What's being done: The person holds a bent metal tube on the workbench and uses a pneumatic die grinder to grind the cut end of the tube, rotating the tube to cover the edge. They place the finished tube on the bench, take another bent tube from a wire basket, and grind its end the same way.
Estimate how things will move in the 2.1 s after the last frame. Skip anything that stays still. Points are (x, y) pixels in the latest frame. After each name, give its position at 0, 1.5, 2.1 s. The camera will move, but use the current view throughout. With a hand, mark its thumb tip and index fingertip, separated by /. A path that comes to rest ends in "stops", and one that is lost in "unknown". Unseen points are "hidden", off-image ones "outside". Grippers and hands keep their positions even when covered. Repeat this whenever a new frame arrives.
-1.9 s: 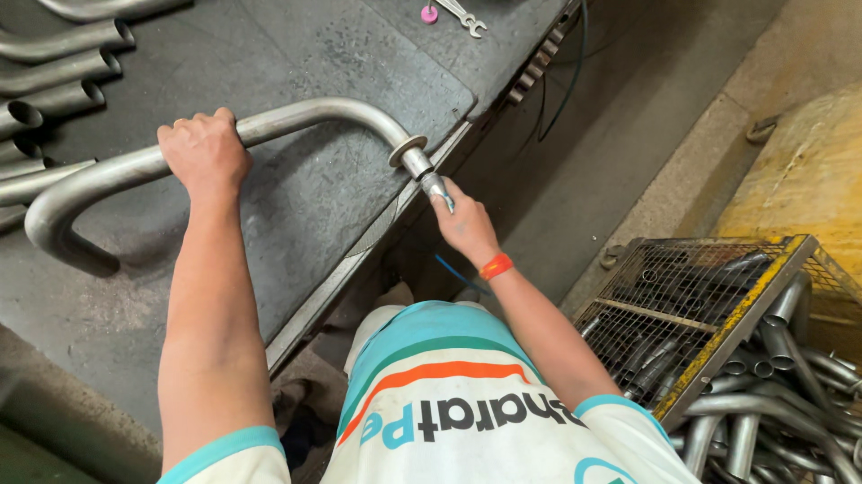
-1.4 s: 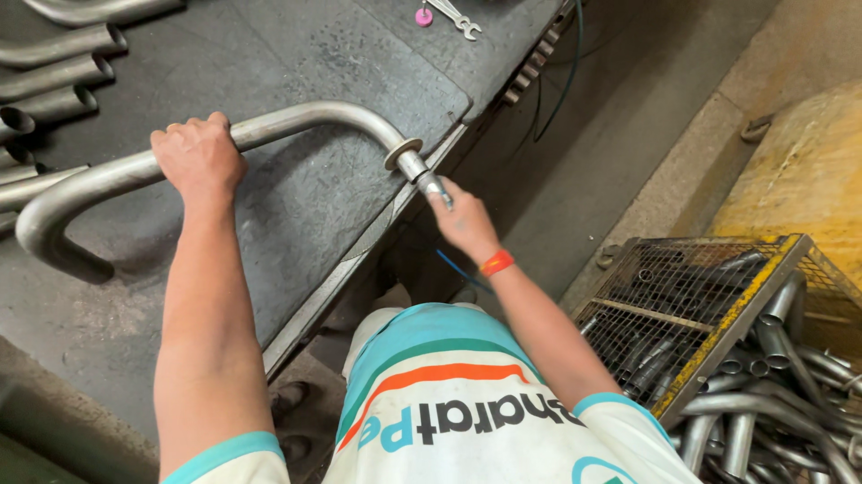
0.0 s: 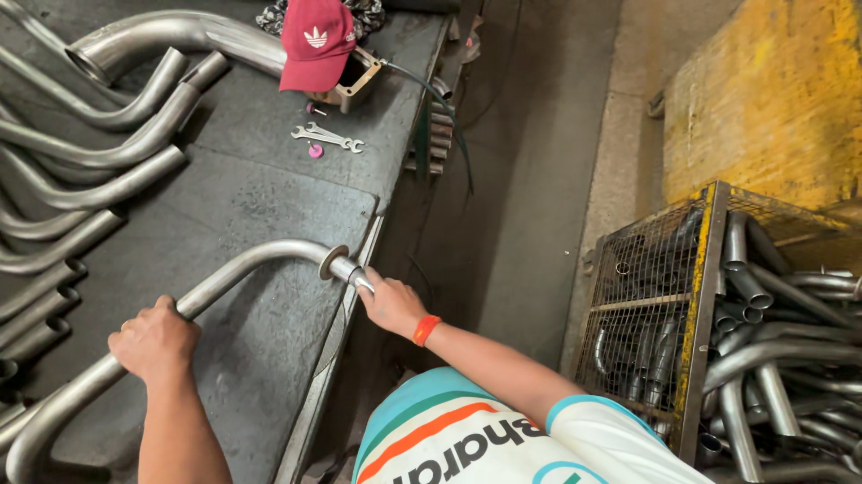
pneumatic die grinder: (361, 281) (480, 279) (410, 252)
right hand: (361, 289)/(365, 270) (469, 290)/(479, 268) (405, 266)/(420, 249)

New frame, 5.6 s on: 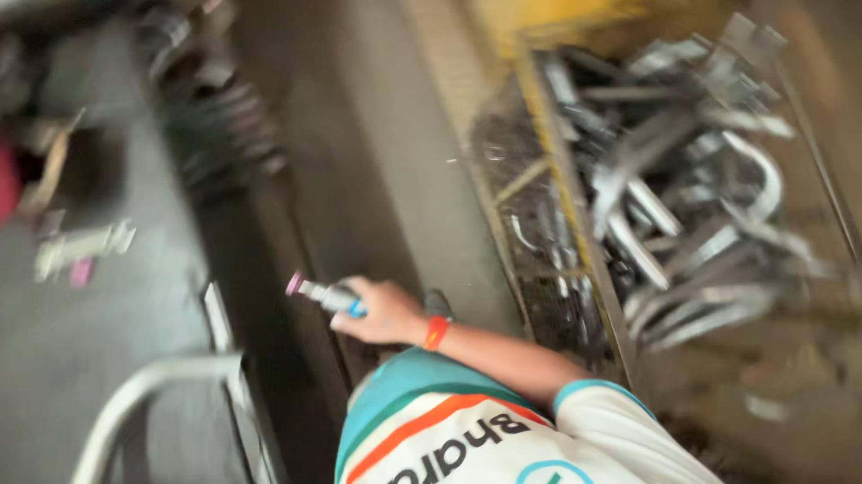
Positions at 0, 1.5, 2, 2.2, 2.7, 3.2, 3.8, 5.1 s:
bent steel tube with flange: (101, 444) outside stops
pneumatic die grinder: (339, 300) (298, 330) (303, 355) stops
left hand: (109, 446)/(78, 463) outside stops
right hand: (336, 323)/(341, 285) (296, 346)/(288, 318) (310, 365)/(282, 341) (310, 366)/(280, 343) (306, 366)/(278, 341) stops

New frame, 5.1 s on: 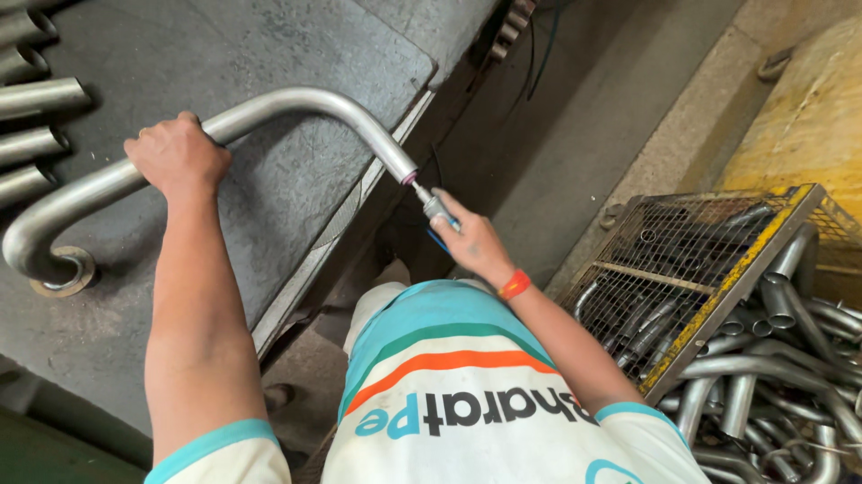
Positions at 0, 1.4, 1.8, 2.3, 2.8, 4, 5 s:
pneumatic die grinder: (436, 211) (441, 210) (434, 229) (436, 210) (425, 220) (437, 209) (428, 219)
right hand: (435, 220)/(436, 190) (437, 217)/(441, 182) (431, 244)/(429, 205) (434, 222)/(436, 184) (425, 233)/(422, 197) (435, 216)/(440, 188) (428, 230)/(427, 195)

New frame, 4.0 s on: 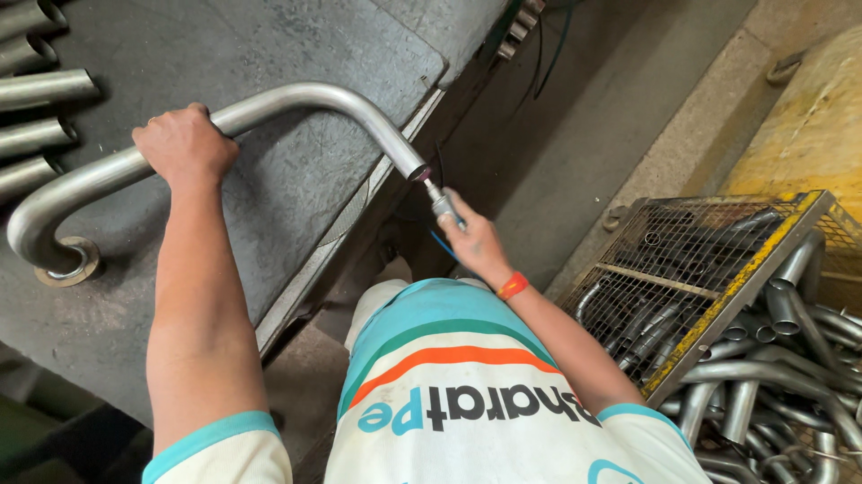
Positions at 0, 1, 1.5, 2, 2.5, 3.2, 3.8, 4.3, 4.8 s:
bent steel tube with flange: (185, 140) (185, 141) (184, 142) (187, 143) (207, 148) (228, 155) (257, 225) (377, 216) (618, 270)
pneumatic die grinder: (444, 208) (435, 218) (433, 219) (471, 201) (435, 118) (346, 42) stops
left hand: (215, 144)/(203, 130) (214, 144)/(203, 131) (213, 144)/(202, 131) (216, 142)/(206, 130) (229, 141)/(220, 133) (237, 132)/(237, 131) (269, 219)/(256, 200) (333, 213)/(321, 194) (560, 238)/(604, 224)
right hand: (442, 216)/(448, 187) (435, 230)/(435, 194) (434, 231)/(433, 199) (464, 210)/(477, 177) (422, 132)/(439, 101) (393, 157)/(413, 116) (415, 225)/(438, 195) (511, 278)/(521, 253) (603, 410)/(616, 385)

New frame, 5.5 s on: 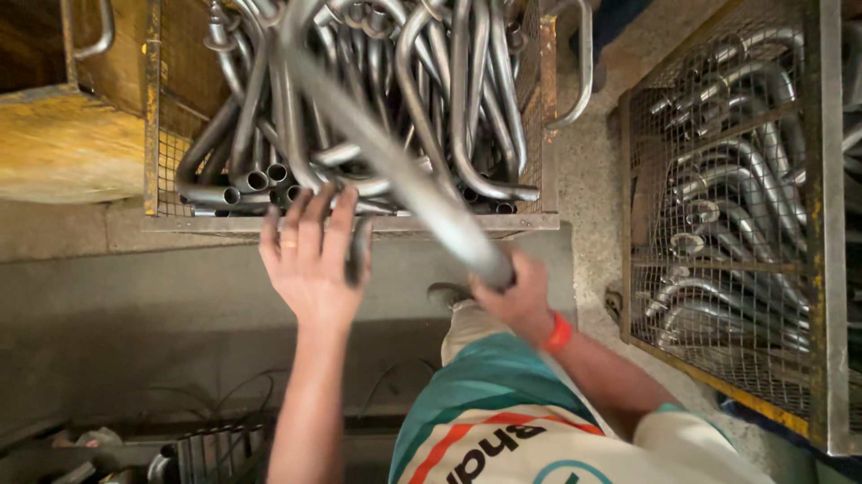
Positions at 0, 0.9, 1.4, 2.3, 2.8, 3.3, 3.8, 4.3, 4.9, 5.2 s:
bent steel tube with flange: (377, 148) (424, 94) (446, 86) (446, 86) (446, 86) hidden hidden hidden hidden hidden
left hand: (367, 223)/(350, 190) (382, 413)/(372, 404) (388, 408)/(372, 403) (387, 384)/(355, 367) outside outside outside outside outside outside
right hand: (473, 275)/(490, 255) (471, 180)/(486, 152) (453, 212)/(467, 188) (449, 212)/(464, 180) (354, 311)/(339, 284) outside outside outside outside outside

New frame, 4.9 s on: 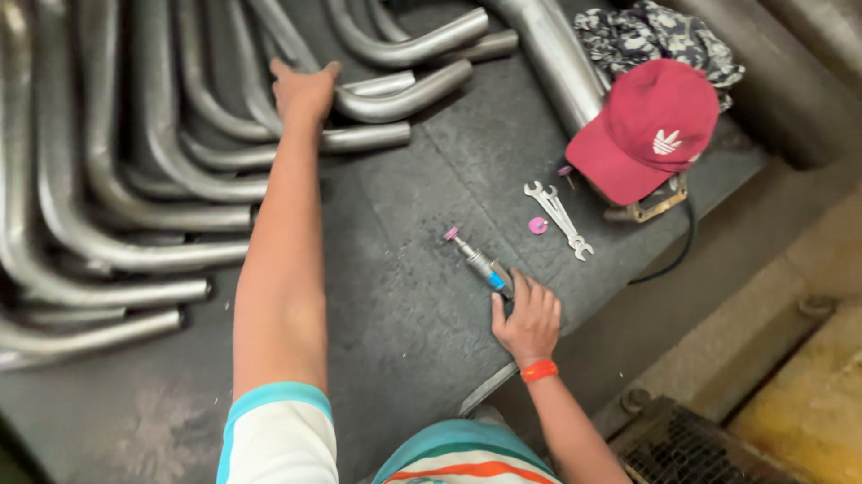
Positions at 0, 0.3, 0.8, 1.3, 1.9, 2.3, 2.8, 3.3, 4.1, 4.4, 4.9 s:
pneumatic die grinder: (486, 269) (487, 271) (486, 268) (491, 265) (493, 261) (506, 250) (575, 314) (583, 434) (553, 450) (557, 450) (563, 452)
bent steel tube with flange: (280, 27) (274, 26) (270, 91) (256, 266) (255, 363) (272, 334) (302, 379) (288, 374) (289, 337) (285, 335) (283, 333)
left hand: (335, 63)/(268, 58) (323, 77)/(284, 69) (311, 168)/(306, 153) (216, 398)/(194, 333) (261, 411)/(220, 380) (272, 321)/(271, 320) (307, 363)/(306, 364) (284, 377)/(283, 371) (279, 345)/(282, 339) stops
right hand: (496, 293)/(516, 267) (496, 296)/(516, 269) (497, 290)/(518, 266) (500, 283)/(522, 259) (492, 273)/(514, 242) (507, 267)/(533, 253) (560, 326)/(571, 316) (589, 429)/(571, 406) (538, 457)/(560, 414) (539, 455)/(567, 418) (542, 460)/(576, 418)

